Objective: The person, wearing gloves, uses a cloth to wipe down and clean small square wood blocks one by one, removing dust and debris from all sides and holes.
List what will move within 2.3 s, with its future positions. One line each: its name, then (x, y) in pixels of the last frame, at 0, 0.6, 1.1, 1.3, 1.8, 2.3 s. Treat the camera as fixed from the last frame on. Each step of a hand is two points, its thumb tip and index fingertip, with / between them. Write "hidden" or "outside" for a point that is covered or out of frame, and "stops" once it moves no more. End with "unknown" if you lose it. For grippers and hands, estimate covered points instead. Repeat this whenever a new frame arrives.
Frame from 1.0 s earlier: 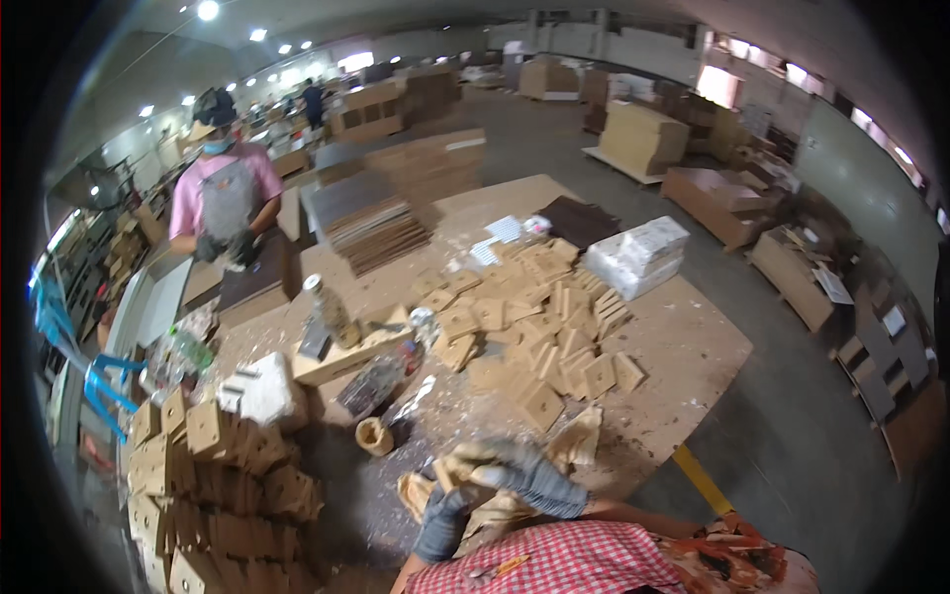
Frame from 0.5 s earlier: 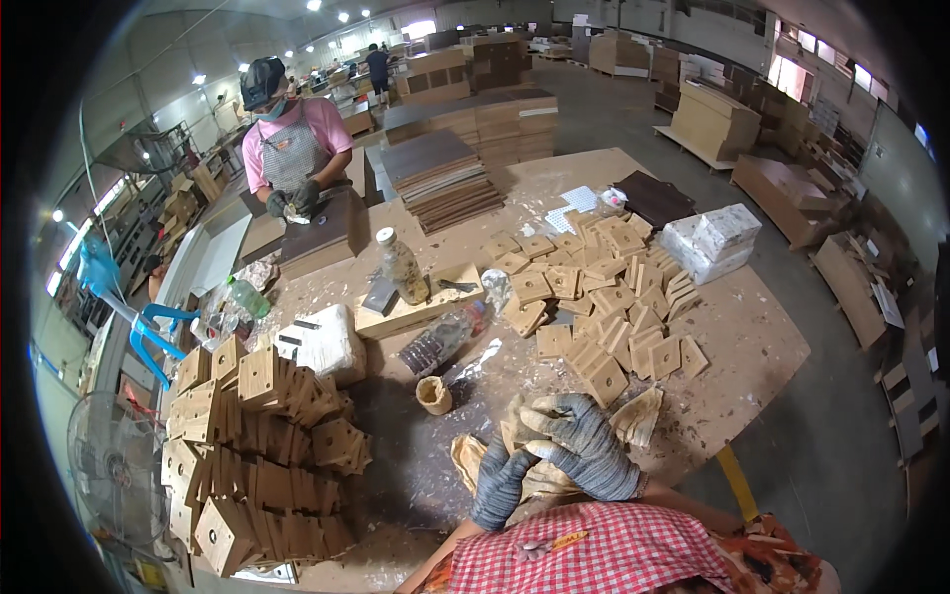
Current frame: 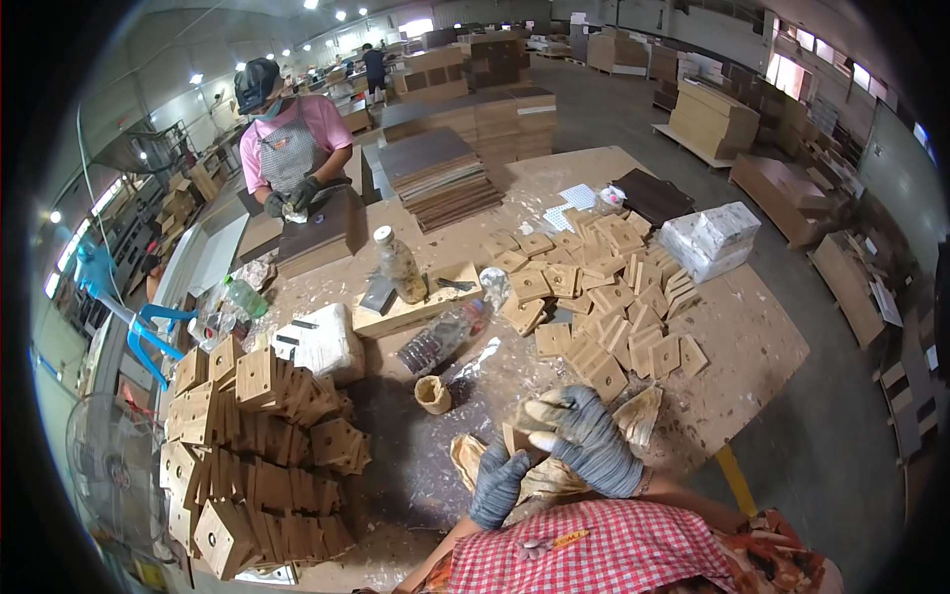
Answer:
small square wood block: (518, 437) (517, 436) (496, 424) (506, 414) (506, 409) (518, 417)
stained beige wiping cloth: (540, 414) (559, 396) (549, 440) (554, 416) (547, 426) (569, 406)
left hand: (530, 453)/(530, 430) (498, 436)/(510, 424) (469, 426)/(477, 411) (491, 420)/(505, 419) (494, 422)/(502, 419) (505, 425)/(514, 419)
right hand: (542, 437)/(537, 407) (559, 423)/(554, 394) (553, 468)/(541, 441) (559, 435)/(554, 406) (544, 455)/(535, 426) (567, 423)/(567, 392)

